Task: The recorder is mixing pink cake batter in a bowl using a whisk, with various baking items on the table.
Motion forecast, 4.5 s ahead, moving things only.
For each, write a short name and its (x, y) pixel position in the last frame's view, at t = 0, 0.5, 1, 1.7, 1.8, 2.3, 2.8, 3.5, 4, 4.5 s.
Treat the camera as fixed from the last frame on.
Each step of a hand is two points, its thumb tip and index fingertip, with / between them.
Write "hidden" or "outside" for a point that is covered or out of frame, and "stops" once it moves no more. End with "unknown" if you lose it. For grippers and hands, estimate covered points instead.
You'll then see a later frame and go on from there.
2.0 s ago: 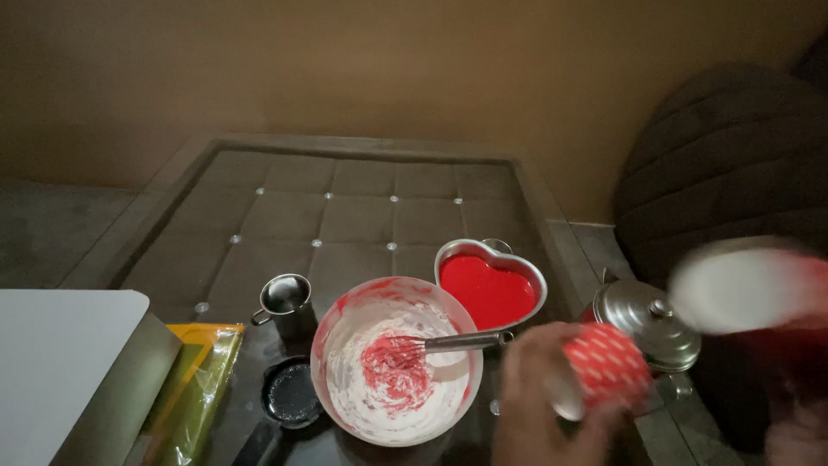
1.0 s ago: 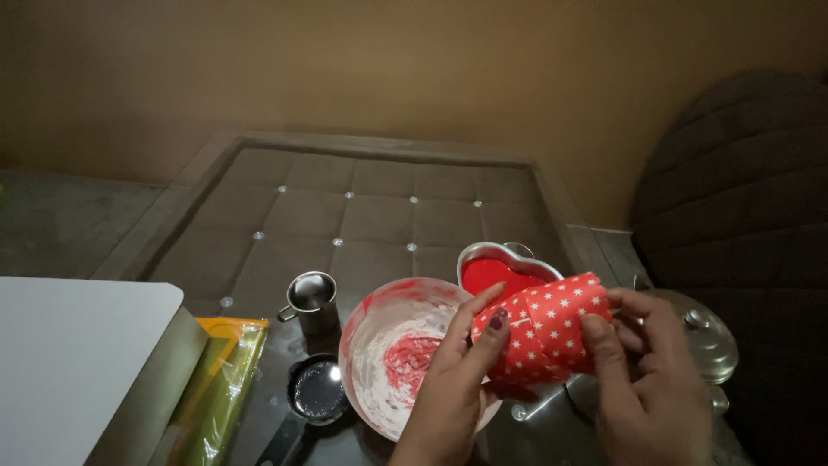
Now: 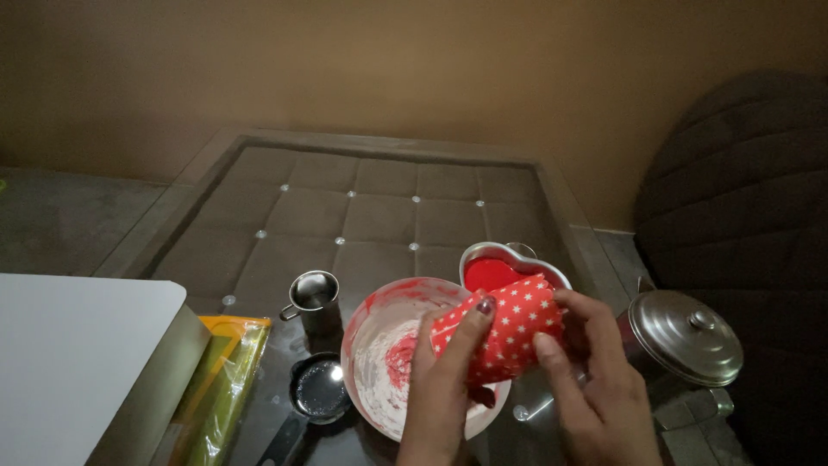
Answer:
red star-patterned cupcake liner: (481, 337) (498, 324) (512, 339) (546, 389) (546, 375) (526, 374) stops
stack of red star-patterned cupcake liners: (528, 321) (525, 320) (522, 336) (550, 384) (549, 371) (524, 370) stops
metal whisk: (480, 393) (480, 393) (480, 393) (480, 393) (480, 393) (430, 331) (414, 350) stops
black measuring cup: (317, 391) (317, 391) (317, 391) (317, 391) (317, 391) (315, 385) (311, 378) (370, 321) (388, 319) (358, 330)
left hand: (477, 309)/(467, 315) (497, 319)/(475, 294) (471, 313)/(495, 296) (337, 290)/(332, 286) (338, 292)/(328, 289) (292, 379)/(262, 387) (289, 395)/(287, 411) (350, 341)/(349, 360) (377, 341)/(370, 344) (325, 348)/(331, 369)
right hand: (544, 334)/(553, 291) (557, 337)/(573, 304) (529, 337)/(515, 320) (534, 402)/(541, 388) (528, 388)/(533, 381) (501, 328)/(505, 308) (454, 344)/(455, 339) (437, 345)/(442, 352) (437, 344)/(442, 347) (443, 343)/(448, 345)

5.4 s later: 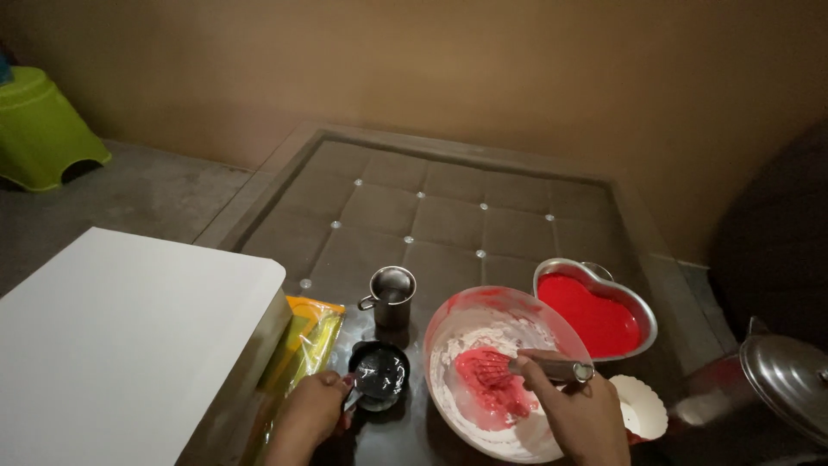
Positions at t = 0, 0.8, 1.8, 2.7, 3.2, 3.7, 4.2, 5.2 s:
metal whisk: (528, 368) (514, 341) (553, 345) (564, 362) (549, 339) (520, 340) (507, 349) (549, 402)
left hand: (350, 379)/(346, 402) (433, 360)/(430, 334) (433, 369)/(433, 325) (427, 367)/(422, 324) (427, 365)/(424, 324) (431, 366)/(424, 322) (428, 363)/(421, 317) (428, 362)/(434, 327)
right hand: (520, 354)/(524, 360) (513, 327)/(512, 332) (547, 345)/(561, 368) (559, 355)/(551, 367) (547, 334)/(550, 353) (520, 326)/(528, 346) (511, 336)/(505, 345) (526, 384)/(525, 396)

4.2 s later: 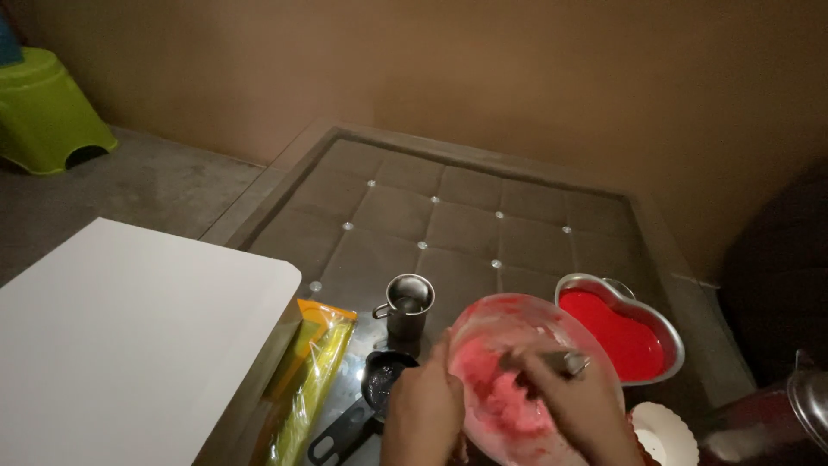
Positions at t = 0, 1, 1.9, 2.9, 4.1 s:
metal whisk: (528, 365) (571, 424) (598, 419) (601, 421) (578, 445)
translucent plastic mixing bowl: (534, 383) (542, 403) (550, 414) (551, 424) (539, 423)
left hand: (448, 375)/(442, 326) (450, 374)/(456, 338) (457, 393)/(456, 356) (458, 395)/(458, 359) (451, 396)/(450, 360)
right hand: (536, 353)/(527, 361) (551, 404)/(548, 416) (578, 409)/(574, 423) (591, 415)/(594, 423) (569, 432)/(556, 432)

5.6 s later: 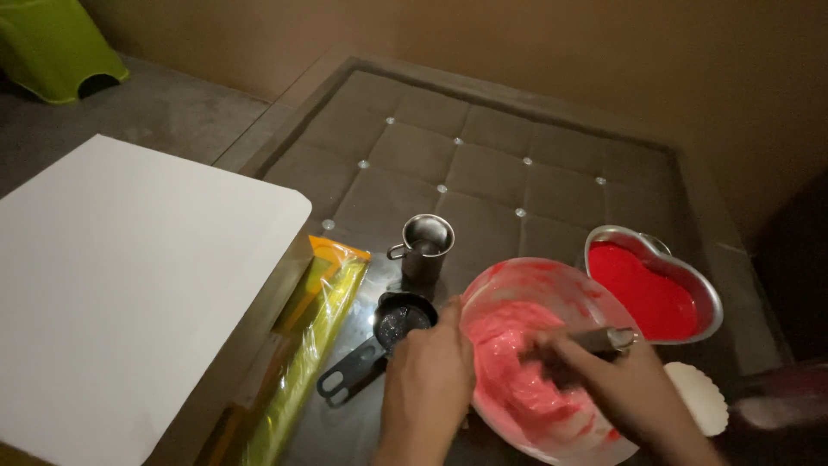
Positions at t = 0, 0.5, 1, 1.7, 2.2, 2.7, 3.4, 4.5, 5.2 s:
metal whisk: (569, 347) (559, 335) (592, 331) (594, 362) (603, 386) (601, 313) (574, 329) (562, 348) (629, 327)
left hand: (456, 333)/(454, 303) (461, 332)/(453, 299) (457, 333)/(452, 299) (459, 327)/(457, 297) (451, 328)/(451, 299) (452, 327)/(448, 297) (452, 330)/(451, 291) stops
right hand: (547, 346)/(550, 364) (542, 331)/(531, 336) (584, 321)/(579, 335) (603, 331)/(591, 350) (614, 391)/(589, 376) (592, 328)/(591, 310) (558, 322)/(551, 328) (558, 337)/(548, 337) (641, 324)/(613, 325)

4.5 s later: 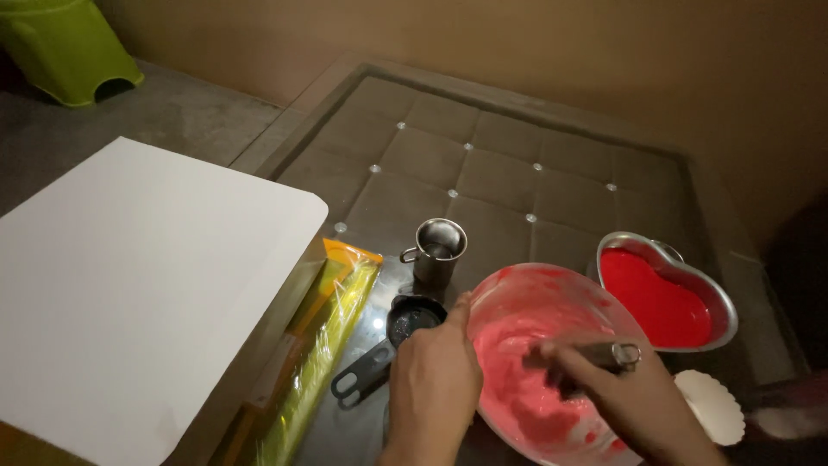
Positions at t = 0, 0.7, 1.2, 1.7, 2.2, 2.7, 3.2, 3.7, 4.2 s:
metal whisk: (569, 356) (637, 337) (621, 338) (599, 356) (606, 344) (601, 343) (611, 332) (622, 336) (607, 339)
left hand: (454, 338)/(461, 294) (457, 336)/(459, 293) (465, 326)/(462, 290) (467, 324)/(462, 291) (466, 326)/(463, 290) (466, 323)/(463, 289) (469, 325)/(463, 289) (467, 328)/(465, 288) (462, 328)/(466, 290)
right hand: (565, 345)/(555, 345) (648, 334)/(620, 334) (634, 325)/(625, 337) (613, 339)/(601, 350) (615, 329)/(609, 350) (625, 334)/(600, 336) (635, 320)/(610, 320) (634, 328)/(636, 338) (594, 341)/(605, 356)

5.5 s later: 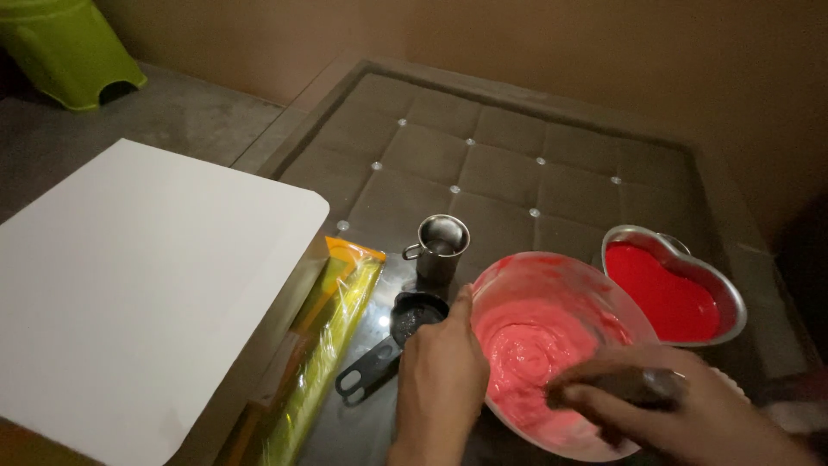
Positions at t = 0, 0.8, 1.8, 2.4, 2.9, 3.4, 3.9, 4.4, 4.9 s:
metal whisk: (603, 388) (617, 335) (610, 338) (614, 367) (650, 336) (637, 339) (630, 357) (628, 358) (651, 317)
left hand: (459, 329)/(462, 289) (460, 335)/(463, 288) (464, 334)/(462, 290) (466, 340)/(463, 289) (469, 339)/(465, 292) (469, 339)/(464, 289) (469, 334)/(466, 292) (470, 327)/(470, 292) (445, 306)/(429, 285)
right hand: (581, 405)/(569, 394) (597, 322)/(602, 327) (593, 322)/(593, 326) (623, 342)/(627, 368) (650, 327)/(653, 335) (636, 330)/(634, 339) (632, 339)/(648, 372) (631, 337)/(649, 381) (690, 298)/(656, 305)

